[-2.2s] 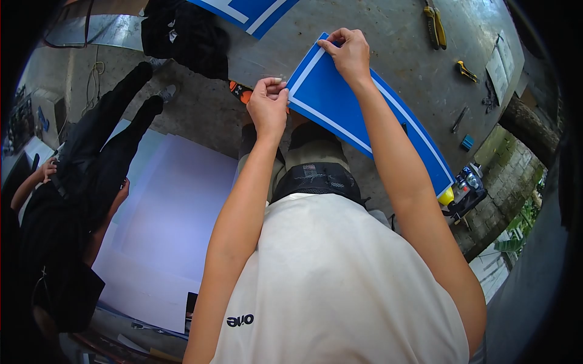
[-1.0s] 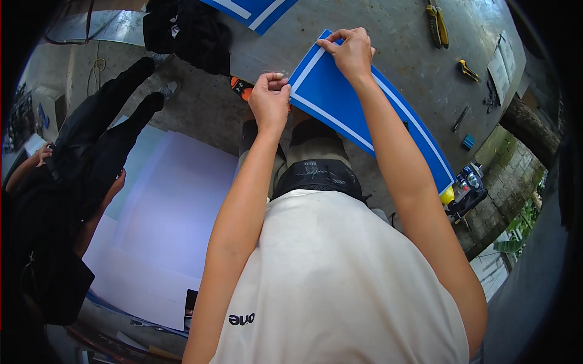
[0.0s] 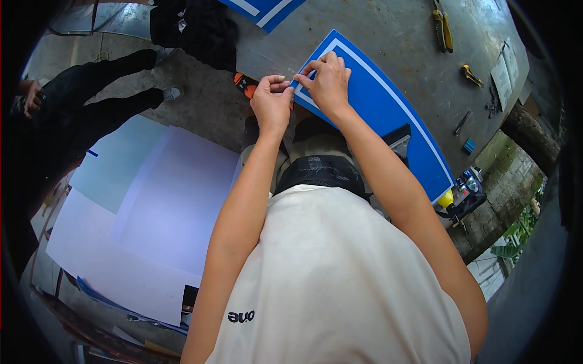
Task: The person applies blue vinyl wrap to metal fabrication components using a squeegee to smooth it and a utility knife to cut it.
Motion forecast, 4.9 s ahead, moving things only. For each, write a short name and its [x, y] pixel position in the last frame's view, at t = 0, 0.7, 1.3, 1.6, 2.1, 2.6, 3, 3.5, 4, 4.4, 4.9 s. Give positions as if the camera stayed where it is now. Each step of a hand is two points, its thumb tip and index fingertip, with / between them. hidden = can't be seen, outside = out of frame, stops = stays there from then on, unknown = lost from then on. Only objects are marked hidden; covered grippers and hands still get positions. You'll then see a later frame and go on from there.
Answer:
left hand: [292, 87]/[283, 79] [290, 87]/[279, 79] [290, 89]/[275, 79] [290, 89]/[275, 79] [289, 90]/[275, 80] [290, 90]/[275, 80] [292, 92]/[275, 80] [291, 88]/[272, 83] stops
right hand: [298, 78]/[304, 74] [298, 79]/[304, 75] [296, 82]/[303, 78] [295, 84]/[303, 80] [294, 86]/[301, 82] [293, 89]/[301, 86] [292, 91]/[301, 87] [386, 82]/[389, 85] [445, 124]/[445, 127] [363, 99]/[371, 97] [303, 76]/[313, 75]

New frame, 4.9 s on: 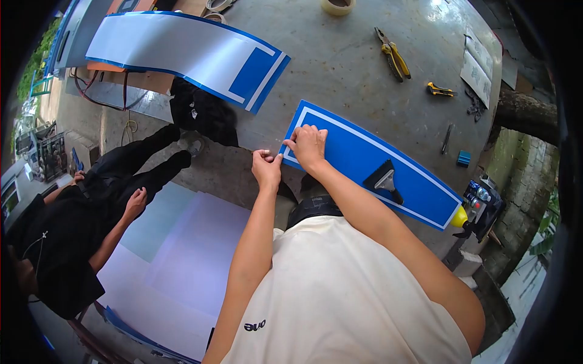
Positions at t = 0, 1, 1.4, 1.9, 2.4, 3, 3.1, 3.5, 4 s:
yellow and black utility knife: [441, 90] [441, 90] [441, 90] [436, 90] [352, 133] [286, 163] [286, 164] [285, 162] hidden
left hand: [280, 156]/[267, 153] [280, 156]/[268, 152] [270, 156]/[266, 155] [267, 165]/[262, 164] [275, 158]/[271, 159] stops
right hand: [287, 143]/[294, 140] [318, 91]/[326, 95] [442, 136]/[444, 138] [436, 82]/[449, 99] [356, 140]/[356, 120] [306, 172]/[290, 158] stops

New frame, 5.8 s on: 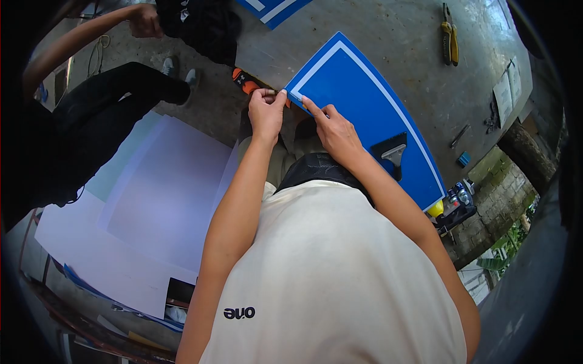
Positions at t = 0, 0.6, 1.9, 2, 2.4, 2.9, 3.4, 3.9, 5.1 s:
yellow and black utility knife: [302, 104] [312, 112] [305, 115] [306, 114] [300, 115] [306, 116] [307, 117] hidden [305, 116]
right hand: [320, 122]/[305, 98] [317, 124]/[313, 100] [308, 126]/[306, 107] [308, 126]/[306, 107] [303, 127]/[300, 106] [311, 126]/[310, 109] [309, 126]/[307, 110] unknown

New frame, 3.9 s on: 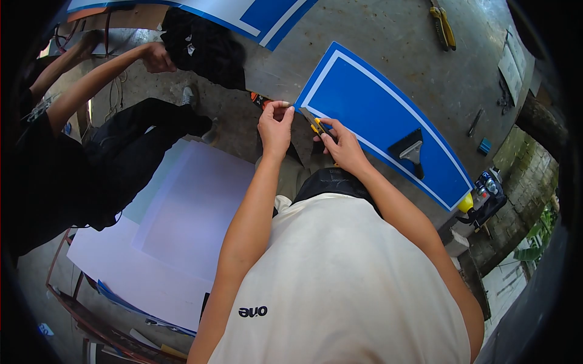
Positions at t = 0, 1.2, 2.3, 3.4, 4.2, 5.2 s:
yellow and black utility knife: hidden [316, 127] [314, 112] [357, 103] [411, 80] [431, 74]
black cloth: [205, 47] [205, 47] [205, 47] [205, 47] [205, 47] [144, 80]
small blue vinyl scrap: [296, 108] [295, 105] [268, 85] [220, 56] hidden hidden
left hand: [291, 107]/[287, 106] [292, 108]/[288, 105] [270, 88]/[262, 78] [218, 60]/[201, 54] [296, 99]/[287, 85] [133, 106]/[111, 102]

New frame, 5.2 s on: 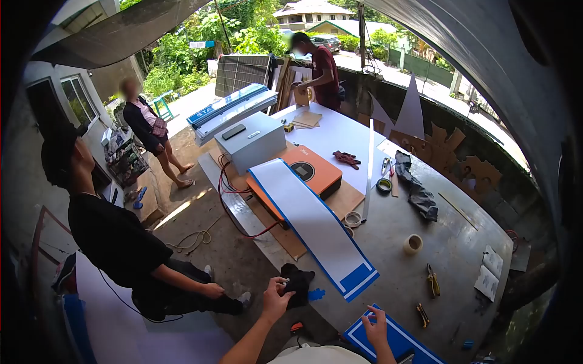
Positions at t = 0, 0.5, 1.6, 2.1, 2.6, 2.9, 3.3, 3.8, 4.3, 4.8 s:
black cloth: [296, 284] [359, 325] [389, 322] [388, 316] [386, 324] [379, 333] [376, 335] [376, 337] [379, 337] [388, 322]
left hand: [295, 292]/[285, 281] [339, 327]/[334, 309] [350, 348]/[351, 341] [352, 346]/[354, 340] [334, 352]/[335, 346] [325, 352]/[325, 347] [323, 351]/[322, 346] [324, 352]/[324, 348] [326, 352]/[326, 347] [321, 356]/[320, 351]
right hand: [364, 317]/[371, 307] [372, 325]/[368, 312] [365, 312]/[379, 306] [385, 297]/[397, 297] [364, 316]/[377, 311] [352, 328]/[365, 322] [349, 332]/[362, 325] [347, 334]/[361, 327] [351, 331]/[365, 325] [373, 307]/[389, 305]

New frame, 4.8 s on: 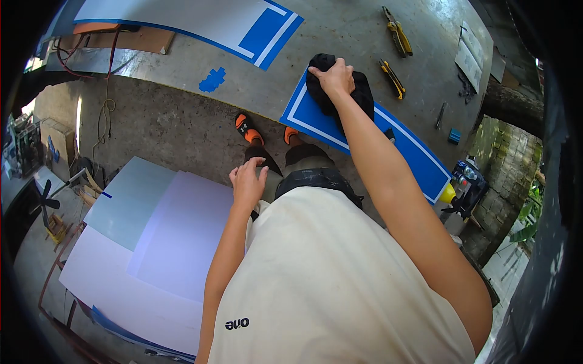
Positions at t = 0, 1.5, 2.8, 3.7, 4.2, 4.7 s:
black cloth: [344, 91] [338, 118] [345, 104] [355, 117] [362, 95] [368, 98]
left hand: [266, 169]/[261, 160] [268, 162]/[264, 154] [257, 161]/[253, 154] [261, 149]/[257, 142] [271, 151]/[266, 143] [264, 154]/[259, 148]
right hand: [312, 70]/[336, 64] [291, 113]/[311, 99] [301, 93]/[320, 82] [313, 117]/[327, 101] [328, 71]/[347, 70] [336, 73]/[354, 70]

